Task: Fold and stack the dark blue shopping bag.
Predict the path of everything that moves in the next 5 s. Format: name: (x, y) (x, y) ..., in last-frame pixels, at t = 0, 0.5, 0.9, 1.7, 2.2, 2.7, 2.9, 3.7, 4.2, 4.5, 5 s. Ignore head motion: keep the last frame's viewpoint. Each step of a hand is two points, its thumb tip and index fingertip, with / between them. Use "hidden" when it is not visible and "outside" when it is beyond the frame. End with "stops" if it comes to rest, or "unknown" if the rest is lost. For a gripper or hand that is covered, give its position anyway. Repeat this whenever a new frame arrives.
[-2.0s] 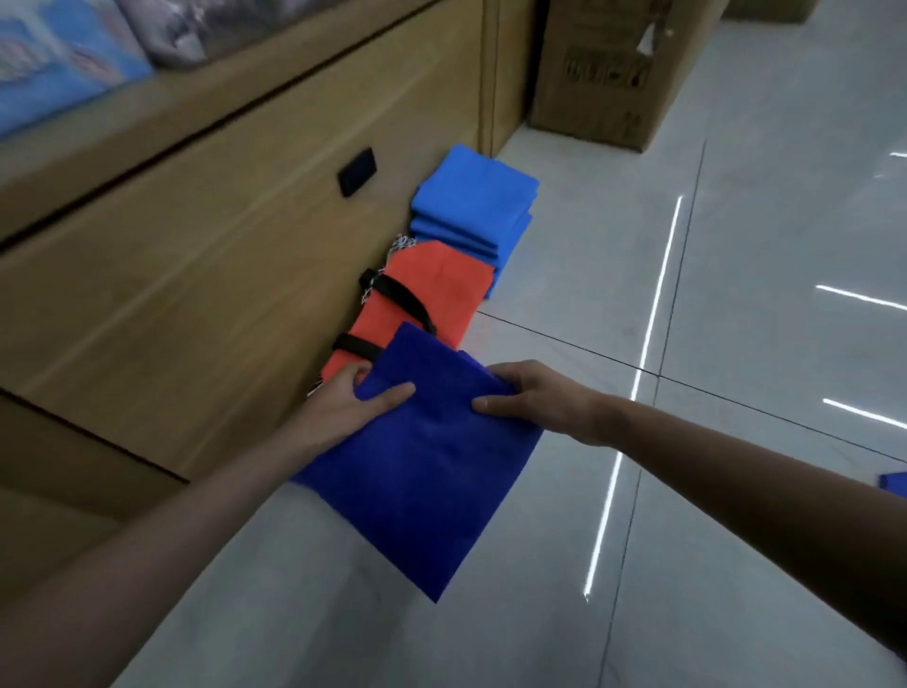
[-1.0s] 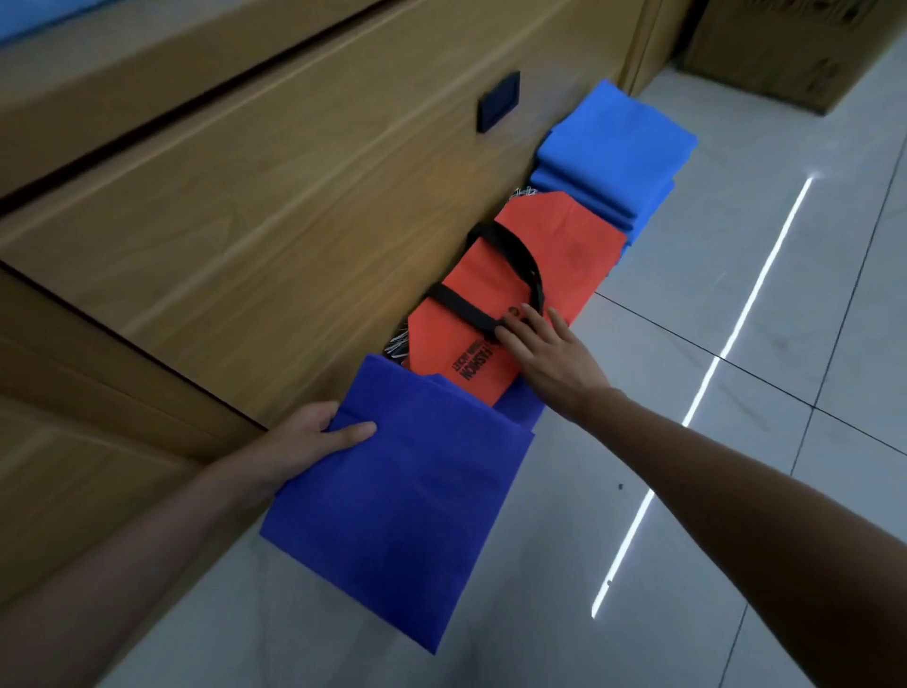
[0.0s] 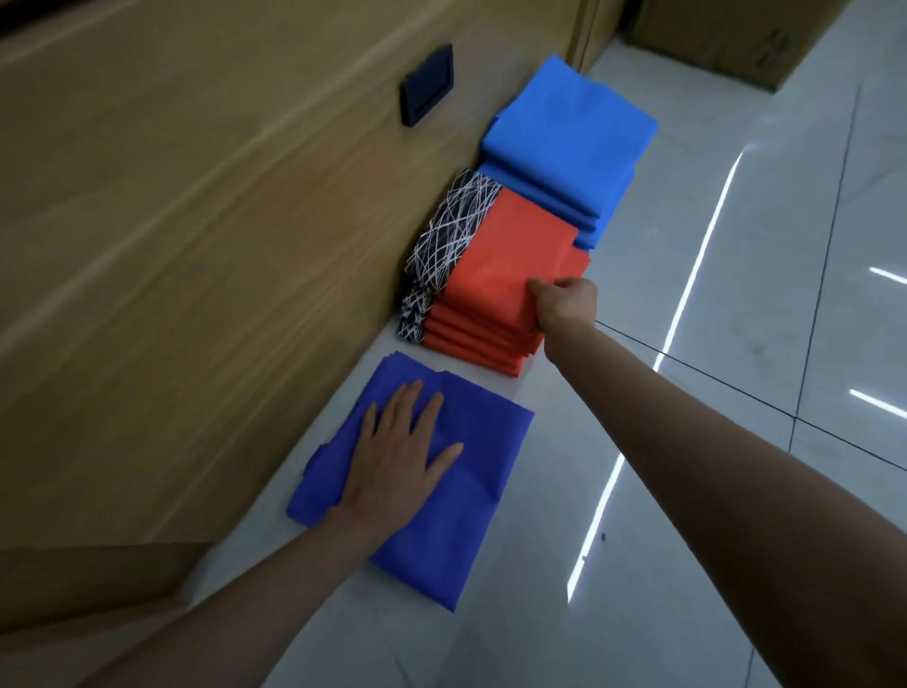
red bag with black-and-white trim: (496, 258) (505, 236) (513, 250) (530, 235) (530, 235) (530, 235) (530, 235) (511, 246) (540, 268) (565, 313) (506, 358)
left hand: (456, 437)/(429, 410) (482, 370)/(467, 311) (496, 311)/(482, 289) (483, 297)/(482, 266) (501, 260)/(497, 225) (528, 262)/(524, 209) (497, 325)/(521, 254) (458, 300)/(491, 279) (509, 241)/(464, 216) (514, 261)/(485, 293) (473, 301)/(466, 303)
right hand: (532, 284)/(544, 297) (546, 259)/(562, 260) (535, 292)/(564, 242) (503, 293)/(520, 260) (550, 282)/(563, 248) (566, 254)/(569, 225) (566, 305)/(549, 255) (590, 287)/(576, 290) (564, 288)/(558, 275) (617, 299)/(587, 306) (601, 300)/(565, 331)

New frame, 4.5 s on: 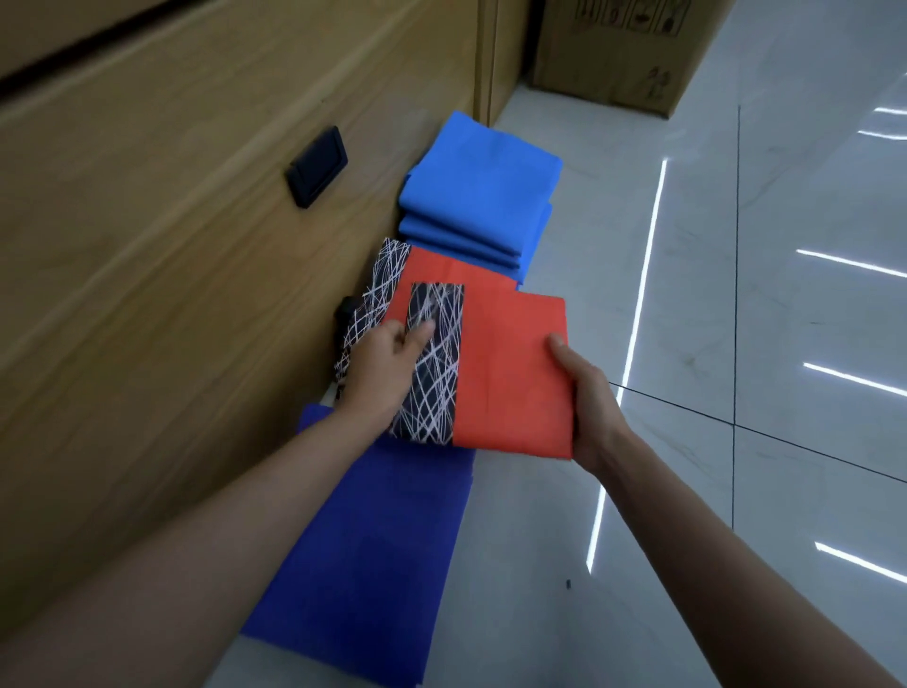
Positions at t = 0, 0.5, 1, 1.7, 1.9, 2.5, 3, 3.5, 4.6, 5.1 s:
red bag with black-and-white trim: (485, 369) (434, 420) (370, 433) (402, 398) (426, 391) stops
red bag with black-and-white trim: (439, 272) (439, 272) (454, 322) (449, 316) (449, 309) (443, 316) stops
left hand: (434, 319)/(410, 355) (396, 366)/(394, 366) (331, 378)/(313, 372) (331, 272)/(352, 282) (388, 246)/(371, 255) (424, 349)/(414, 306) (452, 305)/(437, 271) (664, 464)/(657, 434) (832, 641)/(839, 638) outside/(838, 603)
right hand: (540, 342)/(513, 351) (524, 345)/(497, 378) (499, 343)/(504, 359) (495, 363)/(501, 358) (493, 342)/(497, 338) (454, 341)/(468, 310) (500, 330)/(513, 290) (725, 490)/(701, 447) outside outside

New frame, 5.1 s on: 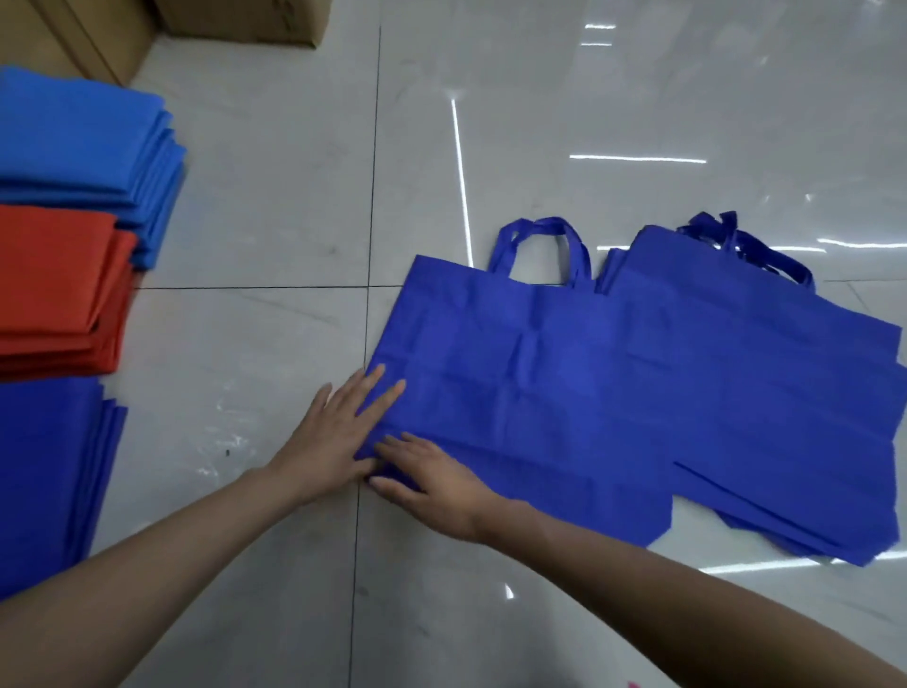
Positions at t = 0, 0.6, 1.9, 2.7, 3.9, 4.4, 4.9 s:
dark blue shopping bag: (524, 390) (409, 390) (355, 346) (350, 377) (347, 364) (346, 361) (334, 357)
left hand: (385, 457)/(396, 372) (327, 500)/(290, 471) (234, 393)/(230, 401) (251, 430)/(218, 397) (328, 380)/(299, 344) (326, 383)/(301, 349) (318, 377)/(302, 344)
right hand: (375, 477)/(377, 449) (467, 425)/(480, 384) (520, 332)/(515, 349) (493, 370)/(528, 366) (432, 330)/(450, 320) (371, 242)/(373, 235) (423, 362)/(396, 346)

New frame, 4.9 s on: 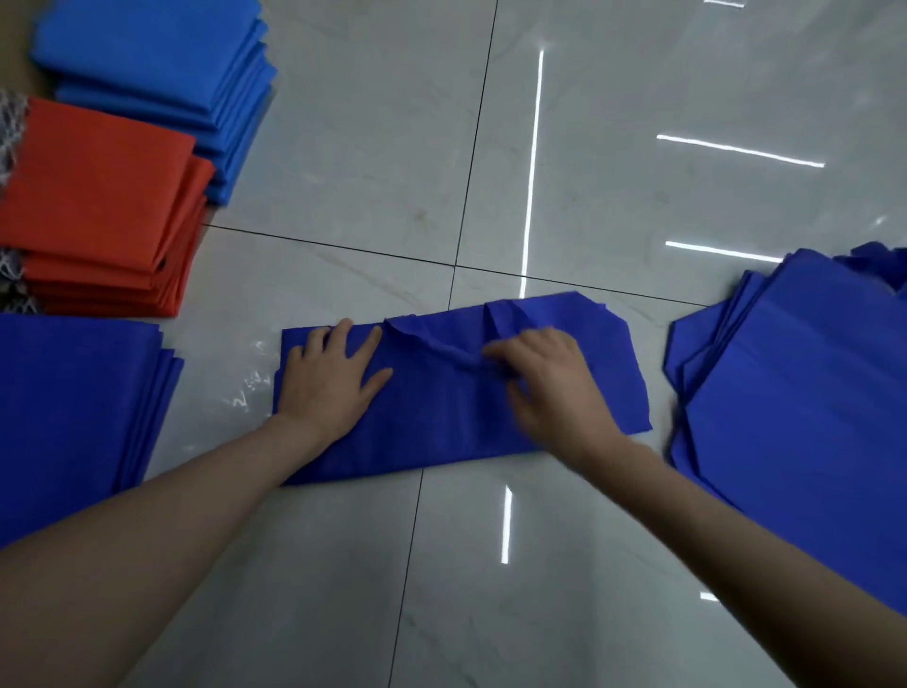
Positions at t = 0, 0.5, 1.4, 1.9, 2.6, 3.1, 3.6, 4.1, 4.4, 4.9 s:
dark blue shopping bag: (456, 390) (432, 452) (431, 464) (436, 375) (445, 348) (424, 404) (424, 412) (408, 430) (287, 385) outside
left hand: (389, 365)/(375, 321) (334, 391)/(310, 411) (355, 406)/(365, 361) (383, 411)/(367, 427) (410, 352)/(395, 368) (415, 399)/(391, 365) (433, 462)/(419, 404) (357, 368)/(314, 370) (240, 351)/(241, 336) outside
right hand: (519, 378)/(490, 352) (468, 477)/(484, 437) (496, 510)/(466, 433) (501, 398)/(480, 423) (508, 378)/(537, 368) (445, 400)/(439, 364) (482, 416)/(486, 371) (460, 407)/(467, 370) (395, 340)/(453, 308) (99, 315)/(112, 294)

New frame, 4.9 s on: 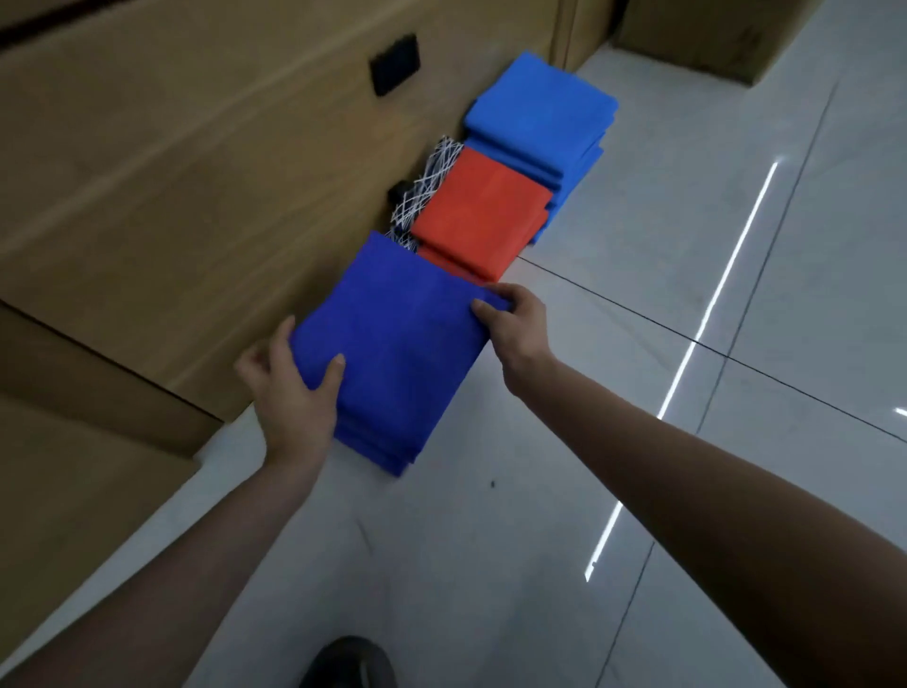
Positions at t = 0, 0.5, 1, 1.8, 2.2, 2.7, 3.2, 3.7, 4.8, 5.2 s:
dark blue shopping bag: (397, 340) (381, 344) (366, 335) (511, 351) stops
dark blue shopping bag: outside outside outside outside outside outside outside outside (836, 499) (825, 485)
left hand: (343, 350)/(288, 316) (430, 441)/(411, 367) (403, 450)/(386, 373) (731, 554)/(711, 501) (765, 581)/(761, 525) (739, 578)/(838, 561) (607, 458)/(689, 481) (632, 417)/(620, 427) (708, 485)/(695, 434) (684, 477)/(684, 432)
right hand: (475, 303)/(482, 290) (463, 318)/(485, 305) (432, 316)/(456, 300) (845, 612)/(856, 575) outside (834, 659)/(800, 632) outside outside outside (715, 488)/(715, 441)

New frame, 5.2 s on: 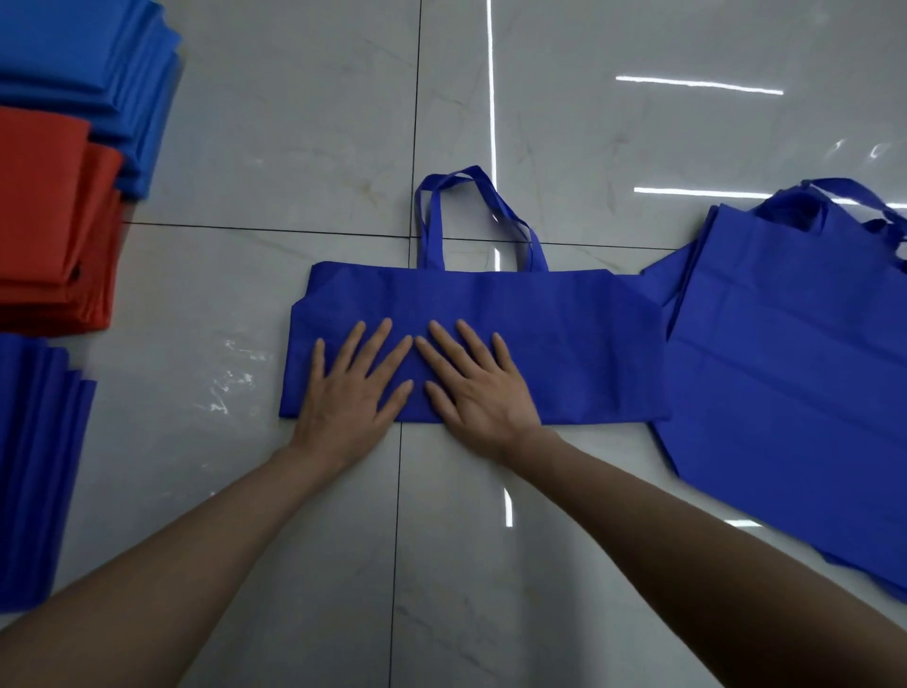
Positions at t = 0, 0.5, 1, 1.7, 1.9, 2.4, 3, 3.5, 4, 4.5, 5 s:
dark blue shopping bag: (475, 345) (474, 348) (442, 373) (427, 360) (429, 358) (446, 363) (397, 419) (398, 461) (399, 330) (392, 356) (365, 382)
left hand: (408, 385)/(399, 336) (392, 363)/(353, 312) (307, 368)/(283, 328) (405, 362)/(380, 312) (403, 362)/(378, 306) (444, 277)/(429, 257) (365, 354)/(360, 373) (343, 401)/(334, 392) (328, 359)/(323, 357) (342, 381)/(318, 364) (374, 382)/(349, 353)
right hand: (429, 383)/(422, 332) (541, 366)/(552, 316) (502, 368)/(519, 341) (476, 203)/(470, 157) (485, 348)/(458, 311) (470, 436)/(474, 393) (482, 460)/(443, 389) (456, 464)/(427, 419) (446, 346)/(456, 350) (479, 347)/(499, 323) (400, 362)/(393, 314)

